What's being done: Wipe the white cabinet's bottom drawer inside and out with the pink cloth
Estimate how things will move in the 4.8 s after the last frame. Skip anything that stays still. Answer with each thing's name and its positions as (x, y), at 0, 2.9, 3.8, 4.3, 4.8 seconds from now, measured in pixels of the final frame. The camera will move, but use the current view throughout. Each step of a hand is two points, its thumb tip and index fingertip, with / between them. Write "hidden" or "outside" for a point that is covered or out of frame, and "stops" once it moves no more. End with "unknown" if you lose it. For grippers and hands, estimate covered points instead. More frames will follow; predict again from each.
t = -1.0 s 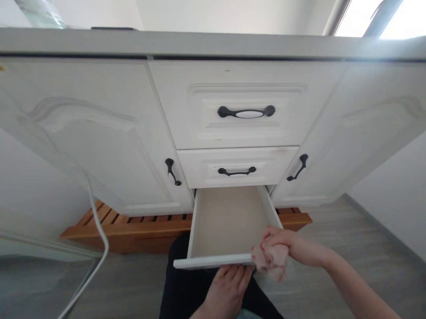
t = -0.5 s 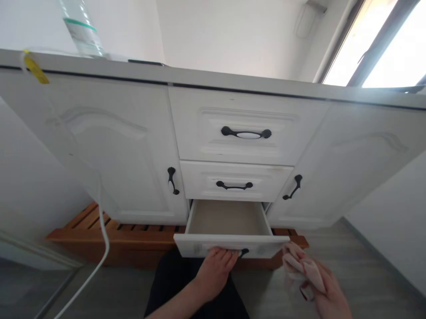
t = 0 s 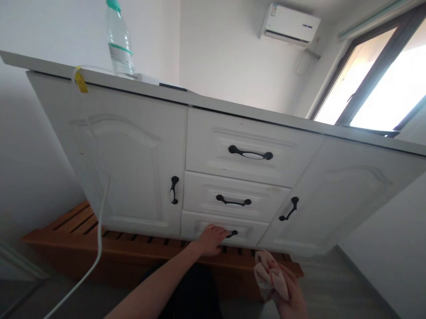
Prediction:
pink cloth: (270, 279) (209, 241) (257, 248) (222, 229) (247, 246)
left hand: (220, 250)/(230, 234) (158, 277)/(155, 266) (160, 279)/(156, 268) (158, 279)/(154, 268) (158, 282)/(154, 269)
right hand: (272, 279)/(271, 264) (215, 242)/(208, 240) (249, 249)/(244, 247) (212, 240)/(208, 237) (244, 249)/(241, 246)

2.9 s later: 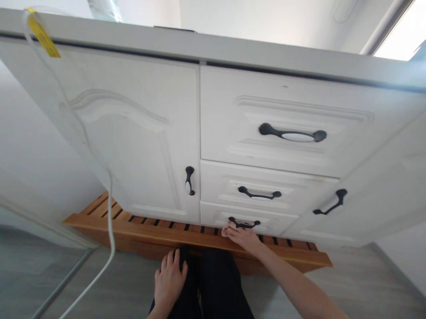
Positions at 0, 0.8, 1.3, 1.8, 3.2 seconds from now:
pink cloth: (228, 229) (281, 240) (242, 220) (271, 238) (278, 288)
left hand: (181, 262)/(177, 251) (183, 263)/(179, 251) (181, 263)/(177, 252) (181, 266)/(177, 253) (269, 291)/(270, 267)
right hand: (235, 232)/(227, 229) (273, 240)/(267, 238) (233, 231)/(228, 228) (268, 241)/(264, 238) (277, 283)/(274, 270)

